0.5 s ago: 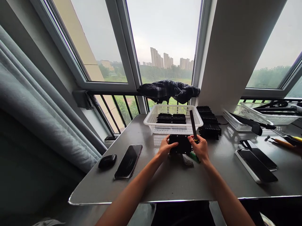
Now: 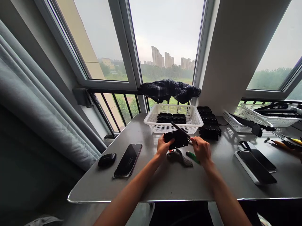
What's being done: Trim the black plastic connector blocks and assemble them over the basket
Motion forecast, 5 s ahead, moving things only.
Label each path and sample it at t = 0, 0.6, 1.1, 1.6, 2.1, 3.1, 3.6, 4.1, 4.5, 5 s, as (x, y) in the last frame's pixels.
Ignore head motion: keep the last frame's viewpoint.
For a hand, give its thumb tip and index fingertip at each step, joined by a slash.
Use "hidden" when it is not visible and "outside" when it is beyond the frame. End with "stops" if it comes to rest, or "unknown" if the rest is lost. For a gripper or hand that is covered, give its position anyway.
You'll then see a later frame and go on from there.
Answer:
flat metal hand file: (183, 132) (183, 136) (187, 133) (191, 132) (186, 133) (181, 136) (181, 136) (179, 138) (178, 138) (182, 135)

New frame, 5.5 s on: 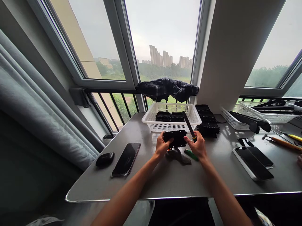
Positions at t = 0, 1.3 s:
flat metal hand file: (190, 127) (185, 132)
left hand: (174, 139)/(171, 134) (174, 137)/(166, 137)
right hand: (186, 137)/(190, 134) (185, 138)/(185, 141)

